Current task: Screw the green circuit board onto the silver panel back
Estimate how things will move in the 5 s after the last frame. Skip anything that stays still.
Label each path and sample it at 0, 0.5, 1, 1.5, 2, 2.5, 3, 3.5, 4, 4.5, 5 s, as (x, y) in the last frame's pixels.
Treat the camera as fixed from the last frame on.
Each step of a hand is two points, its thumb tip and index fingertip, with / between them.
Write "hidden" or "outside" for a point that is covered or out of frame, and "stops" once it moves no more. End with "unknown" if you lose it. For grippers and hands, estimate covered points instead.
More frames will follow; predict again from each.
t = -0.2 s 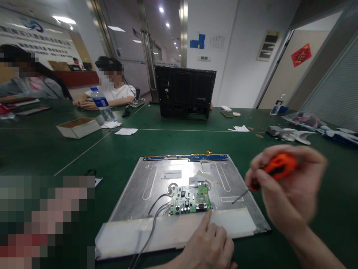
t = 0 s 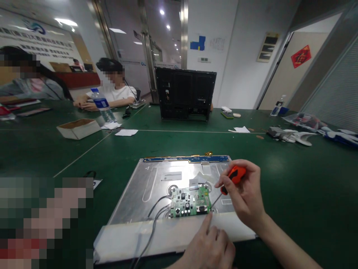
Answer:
orange and black screwdriver: (232, 179) (230, 183) (230, 184) (229, 189) (220, 183) (225, 183) (224, 184) (224, 185) (224, 184) stops
right hand: (227, 180)/(232, 166) (224, 187)/(228, 175) (225, 188)/(229, 176) (224, 194)/(229, 181) (221, 188)/(219, 170) (220, 187)/(226, 173) (219, 189)/(222, 174) (217, 189)/(223, 175) (216, 191)/(222, 173) (219, 189)/(223, 171) (218, 190)/(221, 170)

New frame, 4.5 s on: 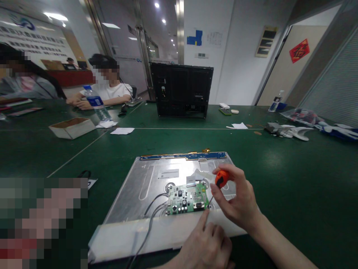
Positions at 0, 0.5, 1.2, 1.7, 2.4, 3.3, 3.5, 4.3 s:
left hand: (234, 264)/(223, 241) (235, 264)/(223, 242) (233, 262)/(223, 242) (237, 265)/(224, 244) (206, 211)/(209, 206) (207, 207)/(209, 206) (206, 206)/(209, 205) (206, 204)/(210, 202)

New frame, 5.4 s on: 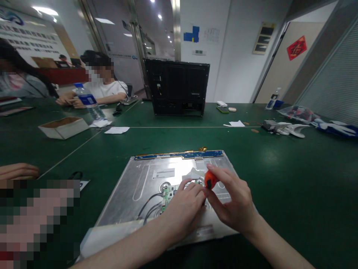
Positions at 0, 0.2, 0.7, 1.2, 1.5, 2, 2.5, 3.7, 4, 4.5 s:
right hand: (209, 189)/(207, 169) (210, 191)/(208, 169) (210, 188)/(214, 163) (209, 188)/(209, 170) (209, 193)/(212, 172) (210, 191)/(209, 171) (207, 191)/(209, 170) (212, 189)/(215, 170) (210, 190)/(213, 171) (209, 188)/(212, 170)

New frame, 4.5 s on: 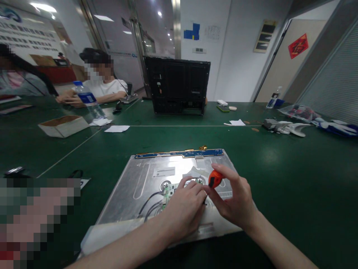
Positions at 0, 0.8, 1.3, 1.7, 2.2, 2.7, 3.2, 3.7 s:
orange and black screwdriver: (215, 179) (213, 178) (215, 178) (221, 178) (236, 167) (228, 185) (236, 194) (254, 189)
silver display panel: (171, 199) (171, 199) (171, 199) (171, 199) (171, 199) (177, 199) (179, 197) (203, 197)
left hand: (203, 203)/(206, 202) (202, 204)/(204, 203) (202, 205)/(206, 203) (202, 204)/(207, 200) (203, 208)/(205, 196) (141, 185)/(141, 177) (126, 201)/(123, 191) (149, 207)/(150, 192)
right hand: (209, 187)/(213, 169) (209, 188)/(212, 165) (208, 187)/(214, 165) (213, 184)/(222, 163) (227, 174)/(235, 157) (227, 187)/(221, 183) (233, 193)/(228, 184) (251, 188)/(248, 185)

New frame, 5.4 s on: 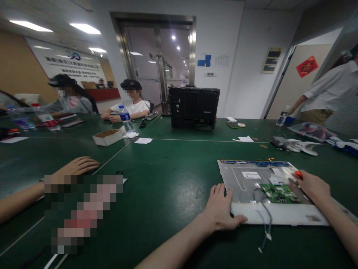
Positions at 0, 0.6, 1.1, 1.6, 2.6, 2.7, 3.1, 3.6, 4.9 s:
orange and black screwdriver: hidden (289, 182) (299, 188) (310, 194) (271, 189) (279, 188) (314, 184) (316, 187) hidden
silver display panel: (267, 191) (284, 188) (292, 186) (293, 185) (296, 184) (301, 182) (320, 175) (318, 174) (220, 215)
left hand: (249, 222)/(232, 189) (270, 228)/(253, 189) (278, 219)/(262, 189) (279, 218)/(259, 188) (270, 211)/(258, 203) (270, 218)/(260, 209) (267, 244)/(257, 231) (264, 245)/(255, 232) (190, 192)/(193, 184)

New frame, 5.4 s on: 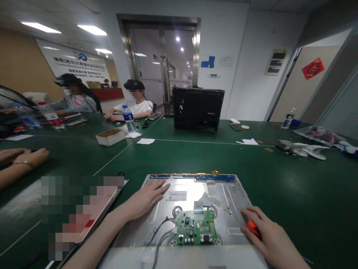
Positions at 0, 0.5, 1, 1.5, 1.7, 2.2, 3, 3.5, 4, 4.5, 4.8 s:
orange and black screwdriver: (254, 228) (236, 211) (232, 209) (226, 207) (226, 208) (202, 193) (218, 220) (222, 238) (221, 223) (222, 229) (222, 224)
green circuit board: (195, 228) (195, 228) (195, 228) (195, 228) (195, 228) (195, 228) (195, 228) (192, 226) (191, 214) (191, 226) (191, 228)
left hand: (163, 195)/(170, 187) (150, 219)/(161, 212) (154, 224)/(165, 217) (162, 215)/(162, 221) (160, 210)/(161, 217) (171, 192)/(171, 196) (171, 203)/(171, 202) (169, 215)/(171, 212) (177, 215)/(179, 215) (170, 219)/(178, 211) (169, 226)/(179, 212)
right hand: (246, 225)/(240, 213) (230, 212)/(227, 211) (230, 210)/(228, 213) (226, 208)/(224, 210) (227, 209)/(223, 211) (204, 196)/(202, 198) (214, 220)/(204, 209) (215, 231)/(206, 222) (213, 219)/(210, 220) (218, 229)/(206, 222) (215, 246)/(206, 212)

